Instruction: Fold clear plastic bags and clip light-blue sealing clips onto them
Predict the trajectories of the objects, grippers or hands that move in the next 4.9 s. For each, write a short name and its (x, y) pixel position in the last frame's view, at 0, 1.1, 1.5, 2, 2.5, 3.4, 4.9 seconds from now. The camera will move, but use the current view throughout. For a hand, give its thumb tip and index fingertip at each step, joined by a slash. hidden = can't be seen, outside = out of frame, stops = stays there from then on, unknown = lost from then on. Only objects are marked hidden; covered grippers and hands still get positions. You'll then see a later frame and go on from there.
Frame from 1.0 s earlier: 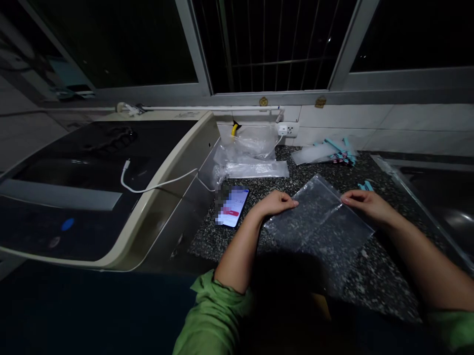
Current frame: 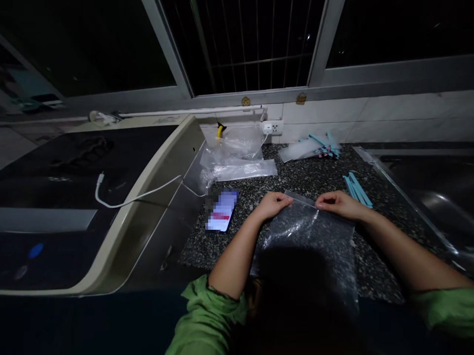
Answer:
left hand: (297, 199)/(291, 208) (293, 195)/(289, 202) (292, 196)/(289, 202) (290, 195)/(287, 201) (289, 195)/(286, 200) (284, 193)/(283, 197) (281, 198)/(280, 200)
right hand: (314, 206)/(317, 210) (292, 201)/(295, 202) (292, 201)/(296, 203) (293, 202)/(295, 203) (294, 200)/(297, 203) stops

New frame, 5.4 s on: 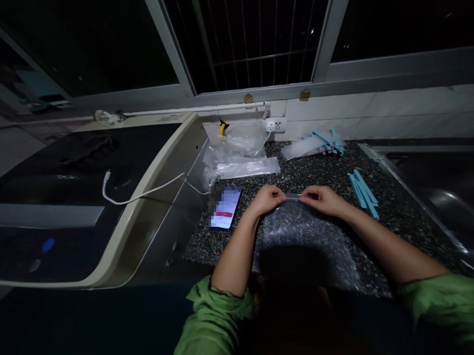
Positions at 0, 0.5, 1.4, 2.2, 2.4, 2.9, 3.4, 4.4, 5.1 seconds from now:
clear plastic zip bag: (305, 243) (305, 241) (303, 240) (304, 240) (304, 240) (302, 235) (302, 235) (309, 226) (299, 212)
left hand: (285, 198)/(285, 199) (283, 197)/(283, 198) (284, 197)/(284, 199) (288, 198)/(288, 199) (287, 198)/(287, 200) (283, 197)/(284, 199) (287, 199)/(288, 200) (291, 198)/(289, 201) (278, 185)/(277, 189)
right hand: (301, 199)/(301, 201) (310, 195)/(311, 199) (308, 197)/(309, 198) (308, 195)/(308, 197) (308, 195)/(308, 198) (311, 191)/(311, 194) (307, 193)/(310, 197) (310, 187)/(314, 191) (311, 191)/(315, 195)

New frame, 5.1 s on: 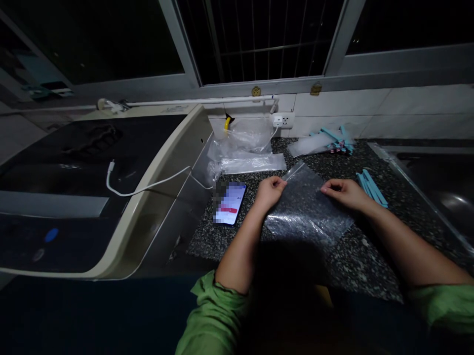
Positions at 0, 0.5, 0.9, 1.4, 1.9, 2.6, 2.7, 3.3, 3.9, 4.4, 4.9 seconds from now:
clear plastic zip bag: (306, 211) (302, 199) (304, 198) (302, 190) (300, 186) (298, 182) (301, 181) (313, 182) (308, 188) (308, 195) (303, 199)
left hand: (285, 182)/(284, 187) (272, 175)/(272, 180) (272, 174)/(271, 180) (267, 171)/(267, 176) (264, 170)/(264, 175) (263, 170)/(261, 169) (267, 171)/(257, 162) (275, 184)/(279, 176) (269, 175)/(272, 174) (272, 174)/(277, 174) (267, 175)/(271, 173)
right hand: (320, 189)/(323, 194) (337, 183)/(339, 185) (337, 182)/(339, 184) (328, 189)/(330, 191) (326, 191)/(329, 194) (331, 185)/(334, 187) (333, 180)/(337, 183) (342, 174)/(347, 175) (342, 173)/(347, 175) (335, 181)/(334, 174) (330, 189)/(331, 195)

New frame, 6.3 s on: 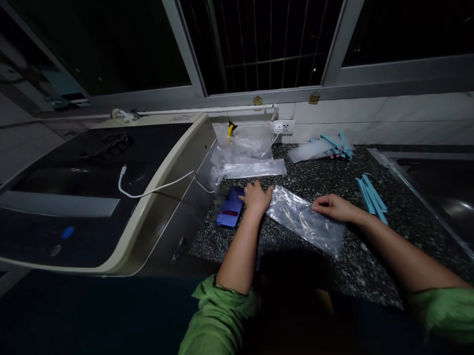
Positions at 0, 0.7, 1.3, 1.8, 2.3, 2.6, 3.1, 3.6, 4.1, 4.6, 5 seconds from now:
clear plastic zip bag: (305, 220) (308, 219) (311, 232) (312, 244) (310, 239) (309, 242) (306, 243) (303, 242) (303, 245) (304, 224) (312, 208)
left hand: (272, 187)/(261, 184) (280, 189)/(277, 193) (289, 195)/(286, 201) (296, 202)/(294, 207) (295, 200)/(290, 202) (297, 202)/(293, 205) (296, 201)/(291, 204) (295, 197)/(289, 200) (299, 199)/(293, 204) (308, 211)/(300, 215) (305, 219)/(291, 222)
right hand: (310, 209)/(315, 215) (313, 209)/(316, 214) (308, 213)/(315, 219) (303, 211)/(310, 217) (308, 206)/(316, 212) (309, 206)/(310, 208) (310, 201)/(312, 206) (311, 201)/(312, 203) (308, 205)/(309, 208) (321, 191)/(322, 194) (334, 180)/(336, 184)

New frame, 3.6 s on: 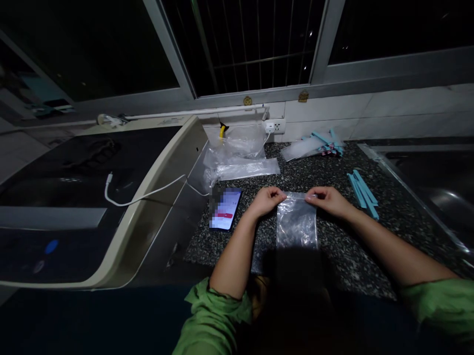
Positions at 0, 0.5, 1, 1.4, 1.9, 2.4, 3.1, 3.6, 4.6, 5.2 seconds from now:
clear plastic zip bag: (298, 241) (298, 243) (298, 222) (305, 206) (299, 210) (292, 224) (290, 214) (287, 210) (285, 198) (285, 206)
left hand: (288, 196)/(283, 199) (292, 198)/(286, 202) (301, 209)/(293, 214) (298, 218)/(285, 221) (297, 199)/(289, 209) (296, 197)/(289, 208) (290, 189)/(287, 197) (284, 186)/(284, 191) (275, 179)/(276, 184) (277, 186)/(277, 186)
right hand: (304, 199)/(305, 201) (301, 203)/(302, 206) (313, 188)/(315, 191) (325, 177)/(327, 180) (319, 181)/(321, 184) (310, 189)/(313, 192) (309, 189)/(308, 191) (303, 195)/(307, 199) (297, 214)/(304, 217) (355, 188)/(360, 192)

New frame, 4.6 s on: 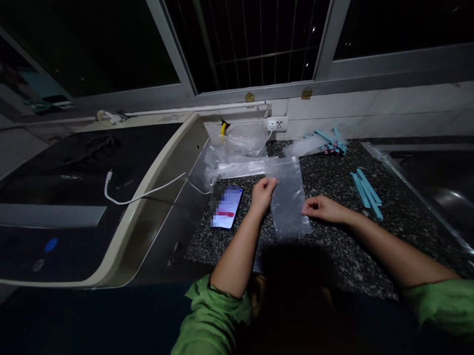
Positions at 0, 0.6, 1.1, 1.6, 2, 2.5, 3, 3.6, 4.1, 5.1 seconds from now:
clear plastic zip bag: (287, 197) (288, 205) (288, 205) (289, 211) (293, 215) (287, 220) (289, 217) (286, 220) (287, 218) (276, 217)
light-blue sealing clip: (360, 190) (359, 188) (354, 187) (349, 185) (333, 182) (316, 179) (303, 199) (304, 202) (299, 196) (304, 190)
left hand: (278, 178)/(278, 183) (280, 185)/(279, 185) (281, 187)/(280, 187) (287, 192)/(285, 192) (291, 196)/(293, 194) (287, 198)/(291, 196) (290, 196)/(291, 194) (298, 194)/(289, 196) (292, 188)/(287, 190) (273, 192)/(272, 190)
right hand: (300, 213)/(306, 216) (358, 187)/(364, 191) unknown

